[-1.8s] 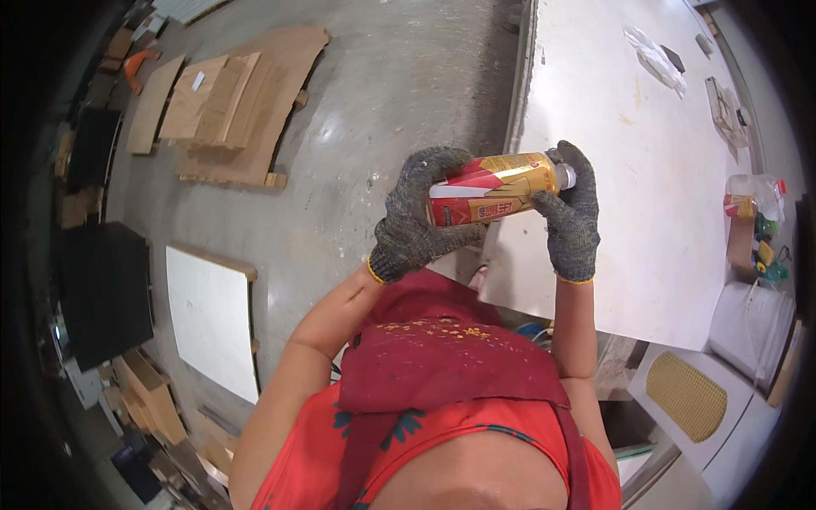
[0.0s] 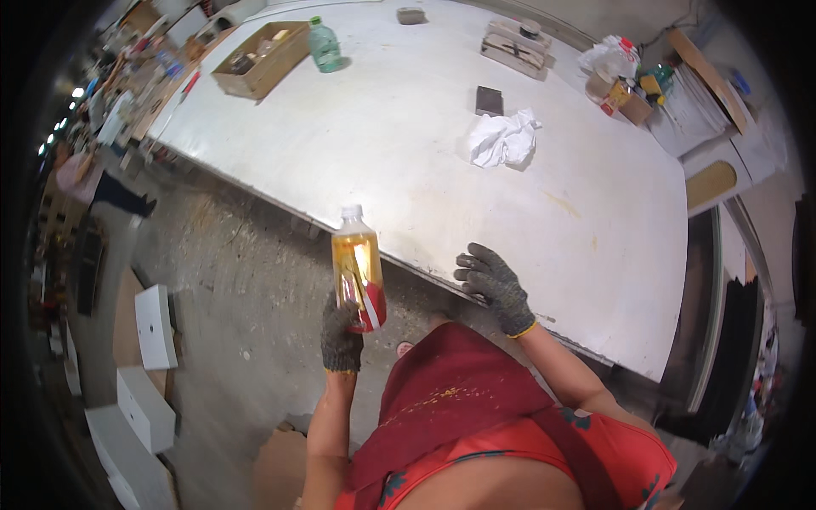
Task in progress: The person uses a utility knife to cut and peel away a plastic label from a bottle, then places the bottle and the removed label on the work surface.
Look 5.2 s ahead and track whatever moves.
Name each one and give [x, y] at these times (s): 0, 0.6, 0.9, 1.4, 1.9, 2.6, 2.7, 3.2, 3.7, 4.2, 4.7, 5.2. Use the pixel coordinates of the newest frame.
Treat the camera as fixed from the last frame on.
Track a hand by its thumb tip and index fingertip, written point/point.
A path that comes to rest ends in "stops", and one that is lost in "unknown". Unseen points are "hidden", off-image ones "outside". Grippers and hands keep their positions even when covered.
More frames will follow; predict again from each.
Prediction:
plastic bottle with red and gold label: [358, 274] [356, 136] [337, 170] [341, 167] [345, 154] [370, 146] [364, 142] [340, 150] [366, 165] [368, 151] [367, 157] [391, 142]
yellow and black utility knife: hidden hidden hidden hidden hidden hidden hidden [658, 91] [658, 91] [661, 103] [666, 99] [615, 168]
slim metal blade: [516, 51] [516, 51] [516, 51] [516, 52] [497, 83] [528, 66] [525, 56] stops
left hand: [353, 306]/[353, 280] [362, 167]/[344, 145] [358, 193]/[337, 170] [361, 196]/[342, 172] [362, 179]/[354, 167] [380, 167]/[365, 151] [382, 163]/[367, 149] [357, 169]/[346, 169] [379, 185]/[363, 175] [384, 166]/[361, 165] [383, 175]/[366, 169] [412, 162]/[388, 151]
right hand: [474, 277]/[471, 248] [505, 139]/[510, 126] [510, 77]/[518, 61] [524, 64]/[526, 60] [506, 97]/[502, 97] [532, 75]/[531, 76] [531, 62]/[531, 62] [549, 101]/[554, 94] [651, 136]/[662, 141] [651, 107]/[657, 106] [679, 139]/[678, 137] [631, 175]/[627, 178]

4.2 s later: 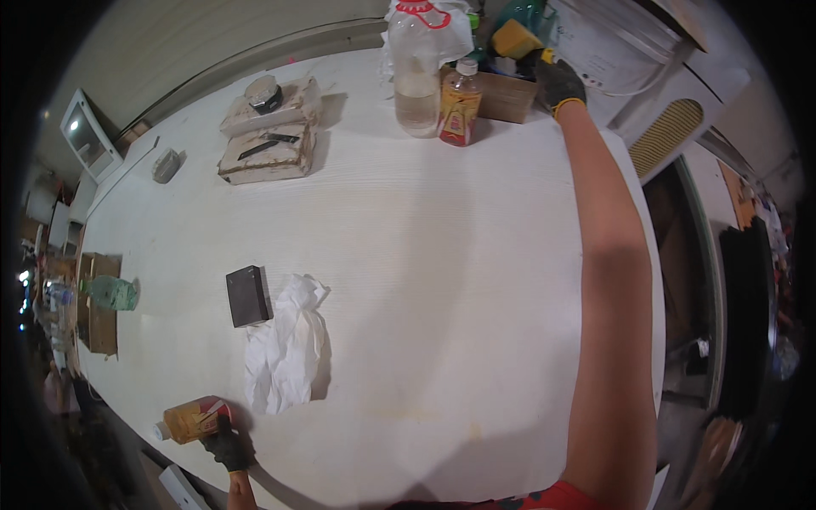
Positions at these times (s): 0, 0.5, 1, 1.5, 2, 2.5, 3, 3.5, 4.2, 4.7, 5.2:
plastic bottle with red and gold label: [195, 419] [198, 429] [200, 411] [189, 426] [174, 448] [174, 448] [174, 448] [174, 448] [174, 448] [181, 430] [215, 447]
yellow and black utility knife: [546, 59] [552, 54] [425, 449] outside outside outside outside outside outside outside outside
left hand: [218, 417]/[206, 416] [225, 424]/[211, 420] [232, 412]/[210, 404] [219, 437]/[185, 414] [202, 478]/[217, 462] [222, 500]/[229, 468] outside/[238, 481] outside/[260, 493] [260, 504]/[244, 475] [215, 440]/[186, 406] [244, 461]/[206, 415]
right hand: [532, 70]/[541, 62] [600, 107]/[596, 103] [514, 324]/[508, 334] [289, 491]/[281, 472] outside/[245, 505] outside/[255, 494] outside/[273, 500] [270, 509]/[269, 499] [282, 507]/[278, 489] [321, 502]/[306, 490] outside/[311, 490]

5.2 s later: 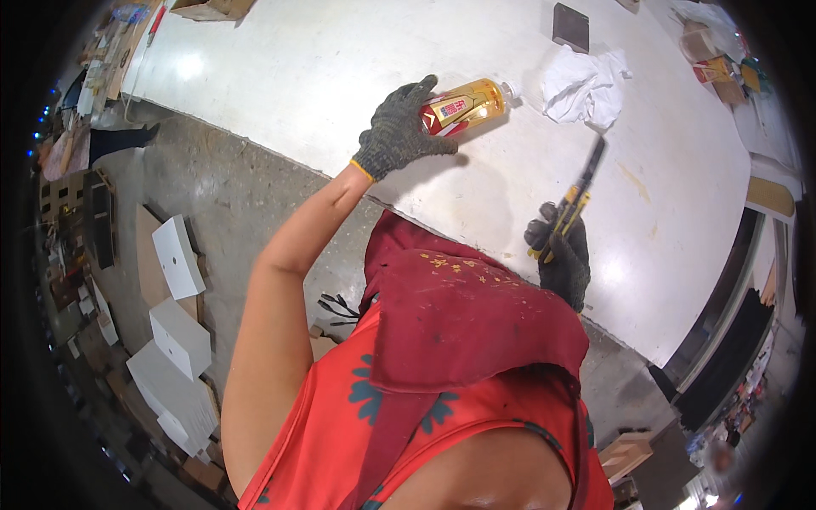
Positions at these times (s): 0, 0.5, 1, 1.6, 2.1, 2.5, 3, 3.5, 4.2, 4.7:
yellow and black utility knife: [570, 207] [584, 188] [492, 153] [513, 159] [502, 135] [491, 131] [490, 129] [489, 127] [484, 118] [483, 118]
left hand: [457, 150]/[431, 82] [453, 149]/[429, 98] [453, 147]/[428, 98] [454, 153]/[418, 88] [460, 147]/[434, 100] [459, 146]/[435, 100] [458, 144]/[433, 99] [456, 141]/[433, 99] [465, 143]/[445, 94] [460, 141]/[442, 96]
right hand: [562, 235]/[562, 204] [576, 206]/[574, 183] [489, 179]/[504, 163] [497, 164]/[506, 142] [499, 156]/[507, 133] [487, 150]/[498, 130] [486, 147]/[495, 127] [485, 142]/[495, 135] stops

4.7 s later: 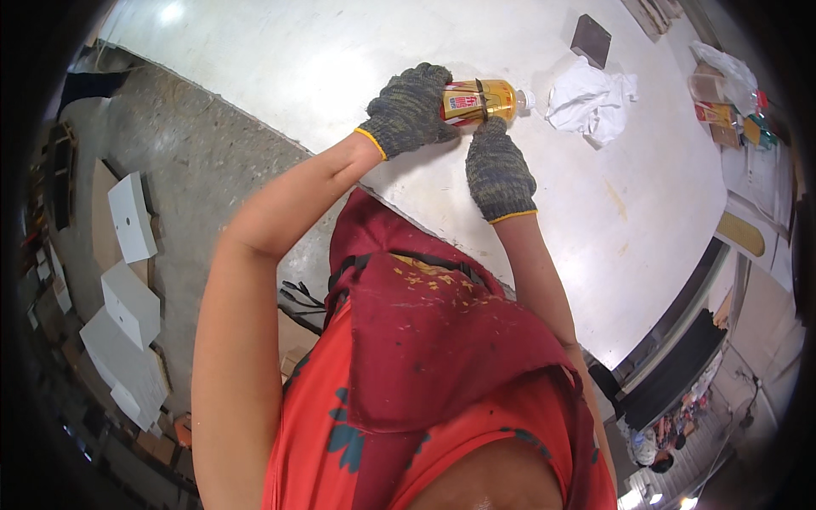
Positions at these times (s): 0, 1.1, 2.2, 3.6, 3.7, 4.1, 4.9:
plastic bottle with red and gold label: [469, 102] [472, 105] [478, 109] [485, 109] [484, 105] [487, 109] [487, 102]
yellow and black utility knife: [485, 112] [486, 117] [492, 133] [506, 172] [508, 166] [512, 178] [519, 170]
right hand: [480, 140]/[491, 130] [482, 146]/[493, 135] [489, 152]/[497, 146] [492, 150]/[499, 146] [496, 144]/[501, 142] [499, 155]/[508, 156] [510, 141]/[517, 140]

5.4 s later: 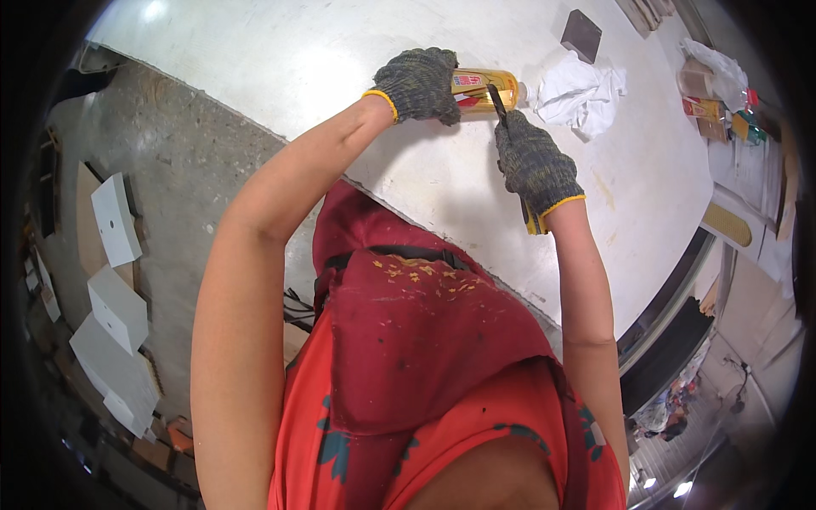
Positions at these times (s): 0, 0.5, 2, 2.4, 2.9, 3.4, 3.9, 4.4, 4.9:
yellow and black utility knife: [515, 159] [517, 154] [551, 160] [537, 167] [514, 169] [501, 164] [490, 183] [474, 214] [491, 160]
left hand: [448, 118]/[444, 74] [451, 116]/[449, 73] [458, 117]/[459, 79] [456, 112]/[456, 79] [456, 119]/[453, 77] [450, 117]/[447, 74] [452, 118]/[446, 71] [446, 107]/[448, 52] [448, 118]/[455, 63]
right hand: [501, 135]/[506, 126] [489, 118]/[499, 126] [500, 120]/[508, 130] [496, 116]/[503, 132] [496, 132]/[498, 116] [486, 122]/[492, 115] [480, 135]/[484, 132] [473, 192]/[465, 187] [482, 143]/[494, 137]

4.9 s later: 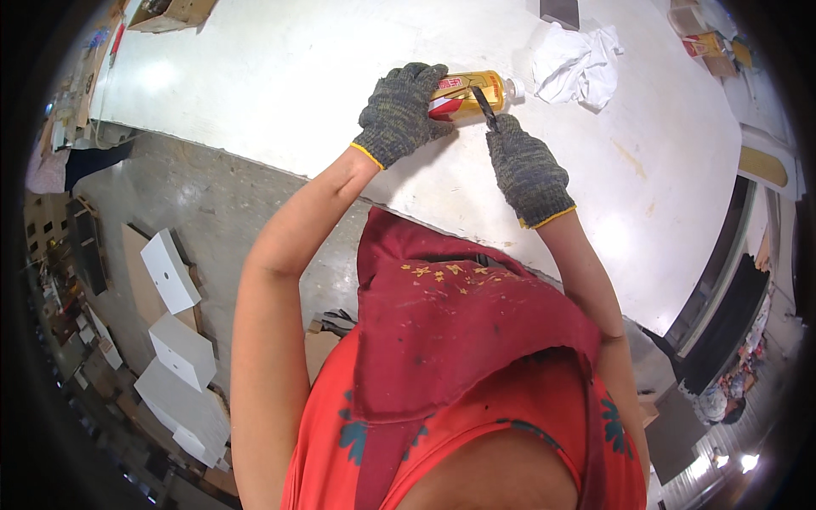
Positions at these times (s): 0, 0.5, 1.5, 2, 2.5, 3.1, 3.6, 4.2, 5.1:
plastic bottle with red and gold label: [462, 96] [462, 94] [461, 81] [457, 73] [466, 90] [461, 82] stops
yellow and black utility knife: [504, 156] [511, 157] [494, 137] [490, 133] [494, 152] [501, 205] [504, 167] [501, 154] [503, 148]
right hand: [490, 141]/[501, 132] [488, 127]/[495, 120] [472, 107]/[481, 97] [467, 106]/[481, 95] [474, 122]/[483, 109] [485, 177]/[493, 171] [488, 131]/[492, 124] [481, 115]/[487, 100] [478, 105]/[486, 100]

